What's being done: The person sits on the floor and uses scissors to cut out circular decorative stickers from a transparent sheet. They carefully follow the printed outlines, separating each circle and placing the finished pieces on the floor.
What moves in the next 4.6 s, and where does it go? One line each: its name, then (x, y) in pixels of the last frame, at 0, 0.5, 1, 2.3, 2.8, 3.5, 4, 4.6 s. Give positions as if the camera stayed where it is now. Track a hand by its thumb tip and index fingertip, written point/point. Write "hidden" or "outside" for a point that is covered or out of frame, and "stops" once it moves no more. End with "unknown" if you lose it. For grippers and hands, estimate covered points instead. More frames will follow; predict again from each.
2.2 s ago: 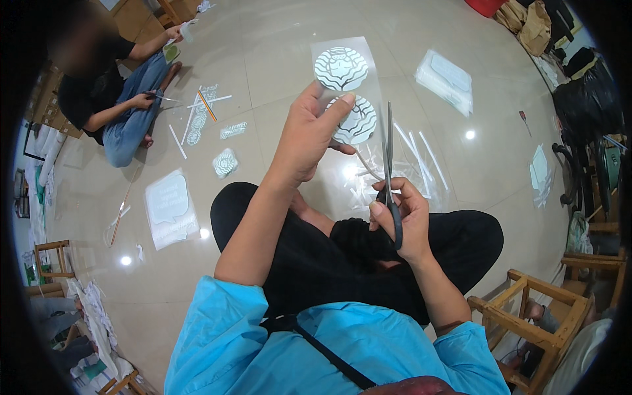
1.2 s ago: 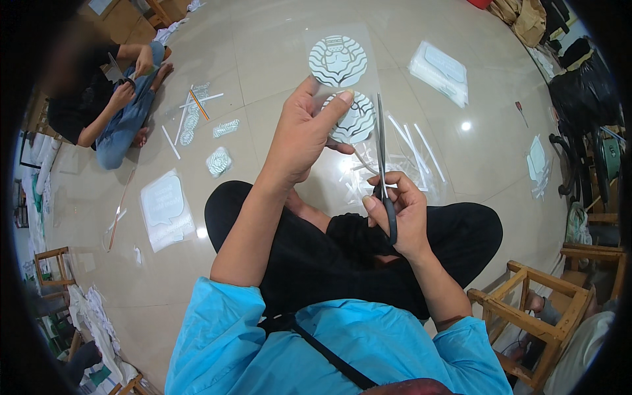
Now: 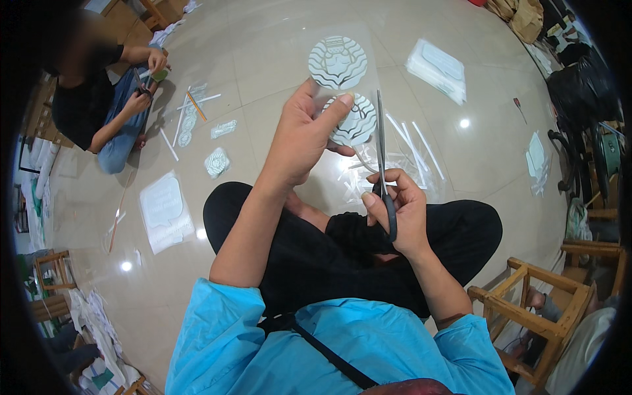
black-handled scissors: (382, 178) (385, 176) (392, 173) (394, 180) (398, 171) (402, 168) (410, 168) (413, 167)
clear sheet with two round stickers: (343, 91) (350, 95) (363, 106) (365, 127) (370, 129) (377, 137) (384, 151) (384, 159)
left hand: (353, 96)/(350, 80) (358, 102)/(356, 84) (371, 114)/(368, 102) (368, 113)/(371, 104) (375, 115)/(376, 104) (382, 125)/(383, 114) (390, 137)/(391, 126) (393, 146)/(394, 135)
right hand: (364, 197)/(370, 180) (367, 196)/(374, 181) (374, 190)/(381, 178) (374, 196)/(384, 185) (376, 190)/(385, 180) (381, 189)/(390, 175) (389, 188)/(396, 170) (394, 183)/(399, 167)

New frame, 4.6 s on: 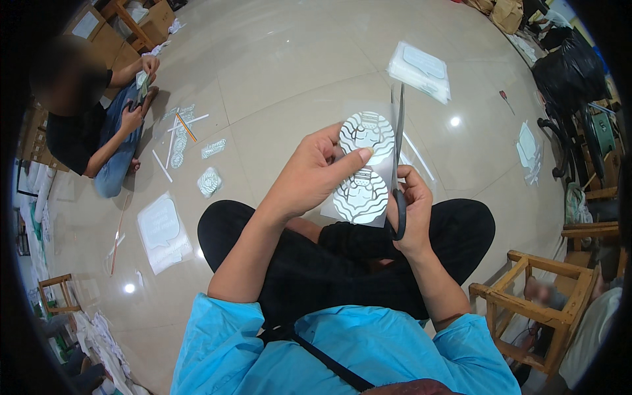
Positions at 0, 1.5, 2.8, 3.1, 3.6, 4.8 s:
black-handled scissors: (396, 172) (434, 157) (380, 183) (372, 182) (372, 181) (379, 178)
clear sheet with two round stickers: (363, 167) (361, 189) (291, 110) (307, 112) (308, 114) (319, 120)
left hand: (371, 154)/(372, 142) (372, 178)/(374, 169) (307, 107)/(327, 101) (320, 111)/(343, 108) (323, 111)/(344, 105) (337, 118)/(354, 114)
right hand: (377, 190)/(382, 173) (414, 167)/(416, 154) (364, 200)/(368, 185) (353, 204)/(361, 184) (355, 200)/(361, 184) (360, 195)/(368, 182)

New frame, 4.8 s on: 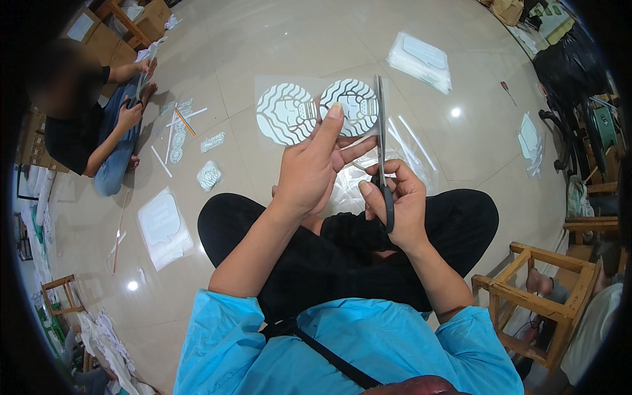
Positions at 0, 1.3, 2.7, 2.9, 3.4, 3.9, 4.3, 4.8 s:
black-handled scissors: (381, 168) (438, 148) (380, 168) stops
clear sheet with two round stickers: (319, 110) (356, 129) (343, 102) (342, 102) (344, 103) (345, 102) (345, 103) (350, 109)
left hand: (337, 107)/(355, 103) (369, 139)/(368, 144) (346, 112)/(339, 87) (348, 114)/(338, 86) (348, 116)/(340, 87) (348, 115)/(339, 85) (349, 117)/(343, 89) (354, 119)/(346, 90)
right hand: (362, 186)/(370, 172) (404, 157)/(420, 138) (361, 190)/(366, 172) (360, 191)/(366, 172) (361, 189)/(368, 173) (362, 189)/(369, 173) (362, 189)/(369, 174) (365, 184)/(371, 171)

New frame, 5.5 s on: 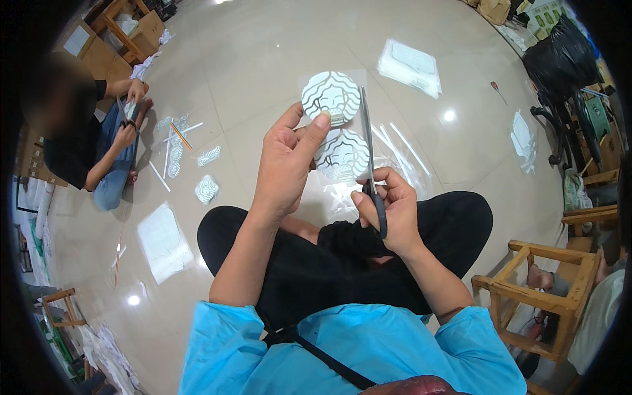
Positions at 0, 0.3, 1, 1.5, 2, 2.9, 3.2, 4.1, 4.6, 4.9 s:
black-handled scissors: (371, 174) (372, 171) (373, 170) (382, 168) (383, 166) (443, 151) (436, 150) (356, 184) stops
clear sheet with two round stickers: (337, 127) (341, 135) (344, 138) (354, 151) (356, 153) (385, 156) (375, 146) (311, 98) (330, 107) (332, 109)
left hand: (328, 120)/(327, 102) (339, 128)/(341, 116) (343, 132)/(344, 121) (354, 143)/(358, 132) (355, 146)/(359, 135) (329, 125)/(380, 128) (359, 142)/(372, 129) (279, 103)/(313, 91) (298, 110)/(333, 100) (300, 112)/(333, 100)
right hand: (354, 196)/(359, 181) (355, 193)/(361, 180) (358, 194)/(364, 181) (368, 191)/(373, 174) (370, 187)/(374, 173) (418, 151)/(426, 144) (410, 155)/(419, 146) (342, 213)/(348, 190) stops

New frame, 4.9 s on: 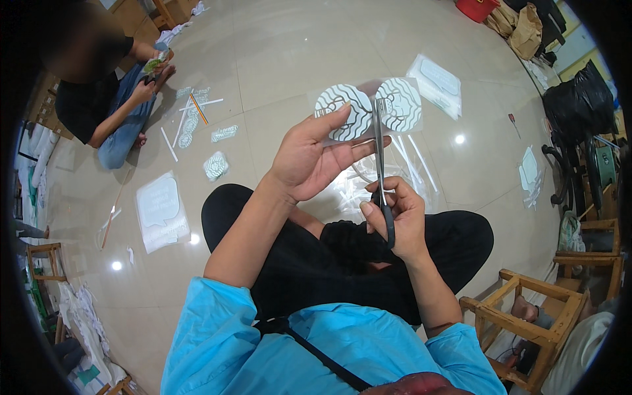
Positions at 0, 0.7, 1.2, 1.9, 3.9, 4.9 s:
black-handled scissors: (380, 184) (383, 184) (383, 184) (385, 183) (383, 182) (407, 163)
clear sheet with two round stickers: (370, 108) (371, 110) (373, 113) (379, 117) (352, 120) (185, 172)
left hand: (340, 104)/(372, 100) (343, 104)/(375, 102) (344, 106)/(376, 102) (350, 110)/(381, 112) (352, 120)/(357, 111) (183, 171)/(179, 167)
right hand: (362, 208)/(369, 188) (363, 207)/(371, 187) (363, 208)/(370, 188) (365, 205)/(373, 189) (368, 200)/(372, 190) (394, 169)/(395, 164)

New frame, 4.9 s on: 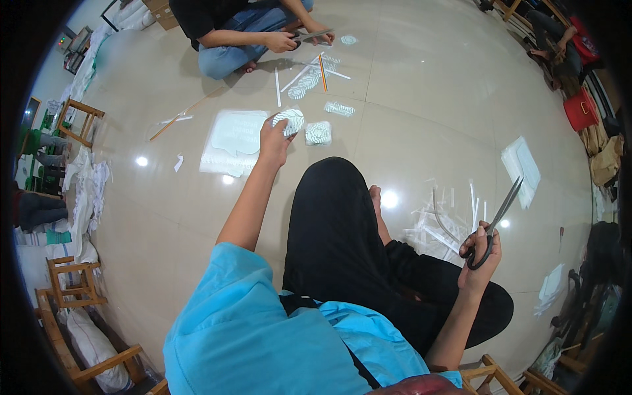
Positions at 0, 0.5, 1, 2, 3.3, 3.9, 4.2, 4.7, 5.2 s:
black-handled scissors: (491, 228) (495, 232) (491, 231) (491, 230) (485, 228) (484, 228) (484, 227) (478, 225) (468, 225)
clear sheet with two round stickers: (288, 121) (304, 124) (307, 123) hidden hidden hidden hidden hidden hidden
pile of round cut stickers: (318, 133) (318, 133) (318, 133) (325, 134) (322, 138) (308, 141) (308, 140) (305, 137) (322, 151)
left hand: (288, 119)/(284, 113) (299, 114)/(302, 112) (301, 125)/(303, 126) (324, 153)/(329, 114) (319, 146)/(331, 128) (305, 151)/(316, 137) (306, 151)/(315, 138) (301, 148)/(315, 131) (389, 138)/(396, 124)
right hand: (481, 227)/(481, 223) (485, 232)/(484, 227) (481, 230)/(481, 226) (480, 229)/(480, 226) (473, 228)/(474, 226) (473, 227)/(474, 225) (473, 226)/(473, 224) (466, 227)/(467, 223) (453, 230)/(458, 223)

